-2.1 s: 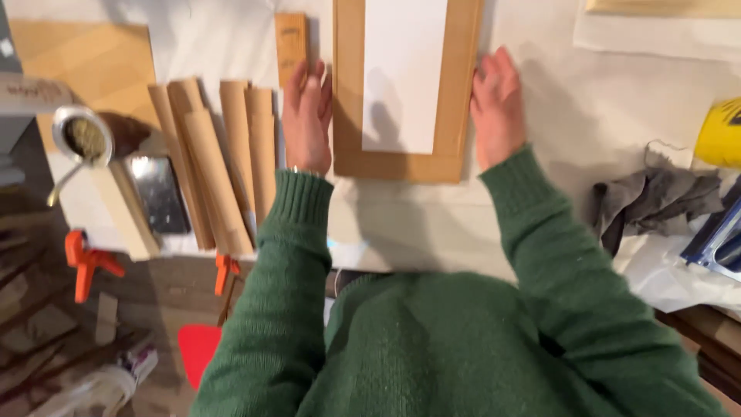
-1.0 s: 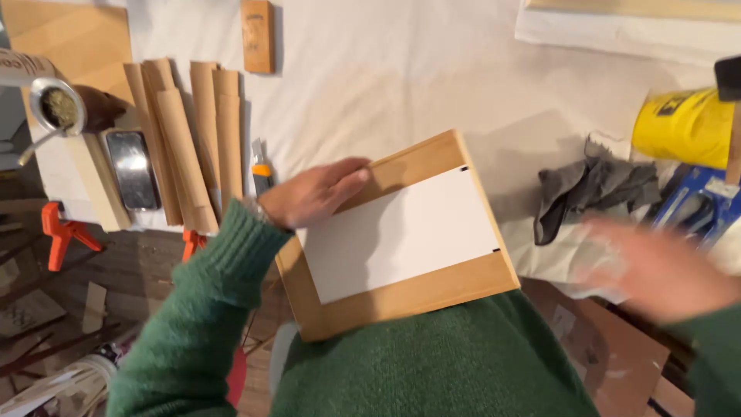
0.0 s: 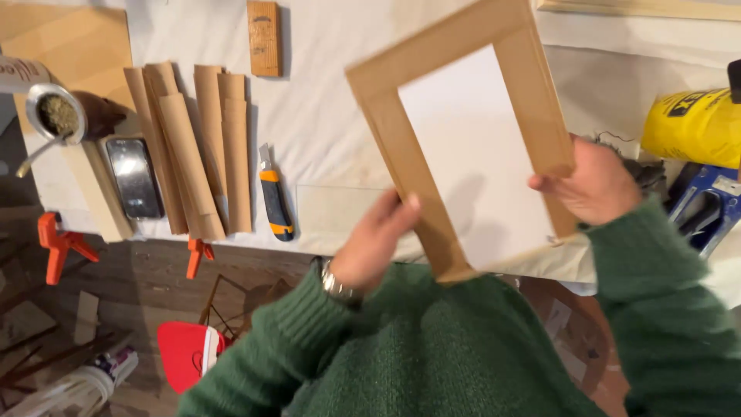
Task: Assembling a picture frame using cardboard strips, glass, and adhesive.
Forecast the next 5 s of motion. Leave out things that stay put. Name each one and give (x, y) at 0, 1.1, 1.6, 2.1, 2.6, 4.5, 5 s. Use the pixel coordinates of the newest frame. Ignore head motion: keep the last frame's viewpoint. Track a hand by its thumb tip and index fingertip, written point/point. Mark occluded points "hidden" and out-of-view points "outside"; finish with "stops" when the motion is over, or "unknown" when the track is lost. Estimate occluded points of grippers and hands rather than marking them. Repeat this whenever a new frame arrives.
wooden picture frame with white backing: (469, 145) (427, 97) stops
short brown paper strip: (237, 166) (237, 166) (237, 166) (237, 166) (259, 204) (423, 213) (423, 213)
black and orange utility knife: (274, 197) (274, 197) (274, 197) (274, 197) (274, 197) (298, 172) (292, 180)
black foam brush with wooden handle: (736, 93) hidden hidden hidden hidden hidden outside
left hand: (413, 202)/(421, 189) (333, 121)/(324, 107) (266, 213)/(271, 236) (244, 256)/(252, 275) (228, 262)/(238, 279) (336, 203)/(317, 196) (305, 200)/(278, 179)
right hand: (524, 179)/(535, 150) (465, 139)/(473, 136) (375, 204)/(378, 228) (274, 270)/(251, 230) (280, 257)/(262, 247) unknown

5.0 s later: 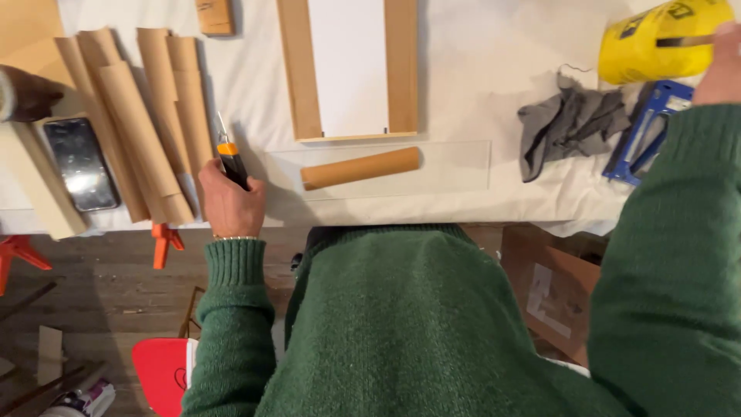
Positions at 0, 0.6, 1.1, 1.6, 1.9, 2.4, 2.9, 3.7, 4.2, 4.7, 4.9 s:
black and orange utility knife: (230, 160) (308, 202) (299, 197) (293, 196) (291, 197) (291, 198) (298, 187) (424, 151) stops
black foam brush with wooden handle: (695, 42) (536, 131) (360, 183) (414, 178) (464, 171) (413, 172) (505, 212) (309, 214) (384, 186) (303, 203) (371, 180)
left hand: (249, 181)/(216, 161) (295, 226)/(302, 188) (284, 222)/(293, 184) (277, 219)/(290, 181) (275, 217)/(288, 180) (272, 215)/(289, 180) (278, 206)/(297, 171) (397, 137)/(399, 131) stops
right hand: (727, 41)/(728, 30) (570, 134)/(569, 130) (358, 180)/(365, 178) (432, 165)/(443, 179) (470, 157)/(473, 171) (465, 164)/(466, 181) (518, 220)/(514, 222) (310, 241)/(314, 234) (347, 211)/(352, 206) (323, 216)/(320, 203) (337, 206)/(340, 200)

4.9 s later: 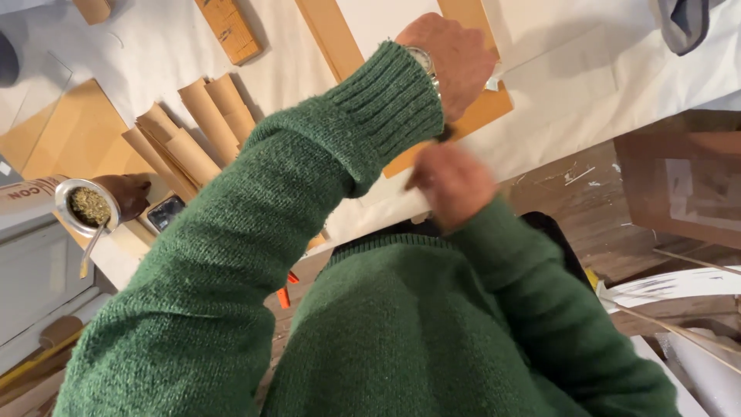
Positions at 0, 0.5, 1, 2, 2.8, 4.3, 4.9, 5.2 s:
short brown paper strip: (456, 127) (456, 127) (456, 127) (456, 127) (456, 127) (446, 137) (452, 72) (453, 73)
black and orange utility knife: (492, 81) (493, 79) (476, 53) (308, 145) (317, 149) stops
black foam brush with wooden handle: (438, 144) (490, 129) (498, 126) outside outside outside hidden hidden
left hand: (451, 86)/(450, 77) (457, 81)/(457, 75) (434, 76)/(453, 50) (321, 166)/(294, 148) (373, 185)/(335, 174) (430, 192)/(399, 163) (374, 131)/(357, 129) (386, 123)/(368, 118)
right hand: (412, 185)/(413, 178) (479, 161)/(486, 159) (487, 166)/(493, 155) outside outside (493, 114)/(484, 112) (534, 36)/(535, 29) (528, 40)/(531, 32)

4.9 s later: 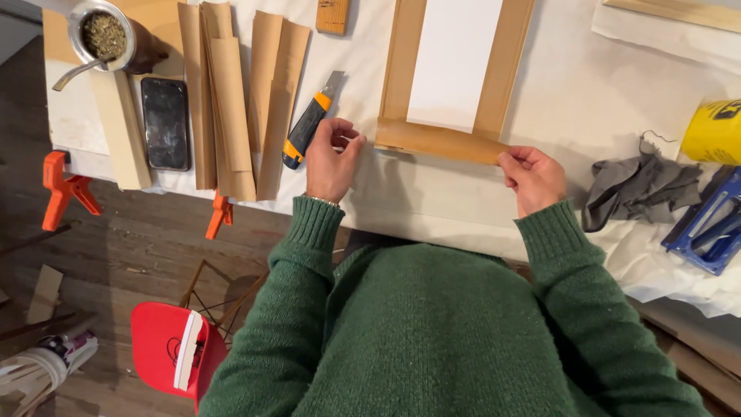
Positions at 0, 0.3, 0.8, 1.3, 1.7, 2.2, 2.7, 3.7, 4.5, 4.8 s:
left hand: (361, 139)/(348, 128) (373, 140)/(363, 126) (377, 143)/(379, 126) (377, 141)/(378, 127) (377, 143)/(377, 127) (376, 145)/(377, 126) (375, 144)/(377, 125) (363, 142)/(367, 131) (391, 177)/(385, 139) (404, 194)/(404, 161)
right hand: (503, 157)/(506, 154) (498, 158)/(502, 155) (497, 158)/(502, 155) (491, 161)/(501, 157) (491, 162)/(501, 157) (489, 160)/(499, 154) stops

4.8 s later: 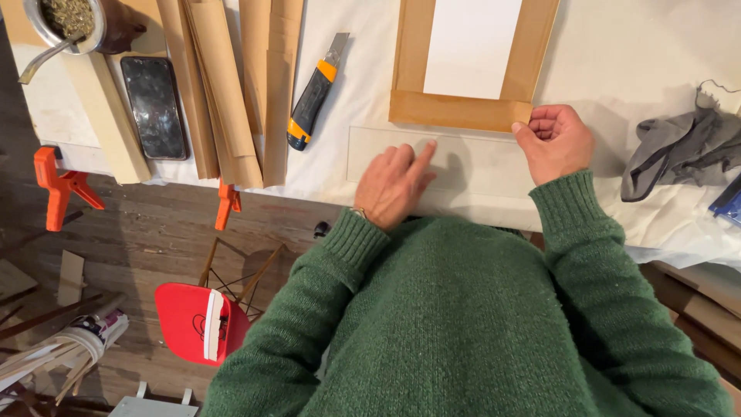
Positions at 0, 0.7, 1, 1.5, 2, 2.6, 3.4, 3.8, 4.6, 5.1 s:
left hand: (431, 178)/(430, 142) (443, 198)/(440, 165) (405, 159)/(389, 124) (379, 126)/(382, 92) (387, 154)/(393, 112) (409, 172)/(412, 131) (408, 170)/(413, 133) (388, 157)/(376, 115) (363, 96)/(356, 87) (403, 34)/(388, 60)
right hand: (517, 127)/(532, 118) (519, 125)/(532, 118) (518, 126)/(532, 119) (517, 127)/(530, 120) (516, 127)/(531, 120) (515, 128)/(528, 122) (516, 133)/(537, 128) (427, 176)/(448, 120) (487, 196)/(540, 137) (357, 174)/(384, 107)

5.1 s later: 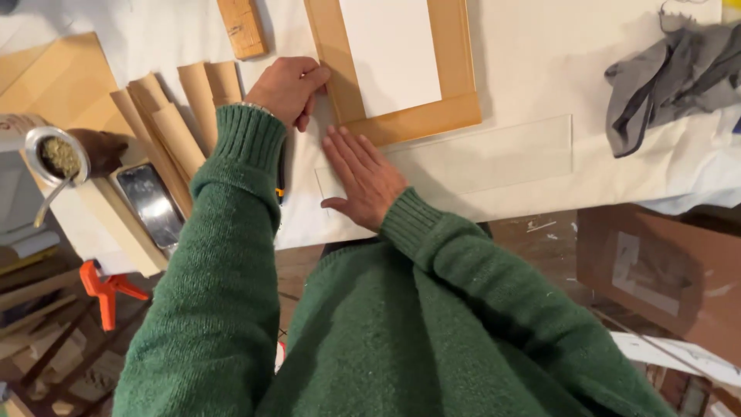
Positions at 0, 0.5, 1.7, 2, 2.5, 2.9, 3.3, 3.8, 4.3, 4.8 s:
grey cloth rag: (669, 75) (670, 64) (395, 217) (466, 104) (456, 99) (443, 102) (318, 151) (376, 129) (376, 130) (284, 130)
left hand: (323, 68)/(321, 95) (322, 65)/(319, 91) (386, 250)/(372, 235) (309, 69)/(305, 92) (313, 66)/(315, 79) (319, 69)/(318, 80) (317, 69)/(314, 81) (309, 71)/(305, 83) (303, 76)/(308, 89) (322, 232)/(321, 231)
right hand: (331, 207)/(333, 139) (593, 118)/(662, 77) (399, 223)/(398, 205) (460, 114)/(479, 109) (435, 120)/(447, 115) (418, 125)/(431, 122) (340, 180)/(339, 156) (399, 161)/(395, 138) (387, 155)/(391, 136) (321, 139)/(322, 134)

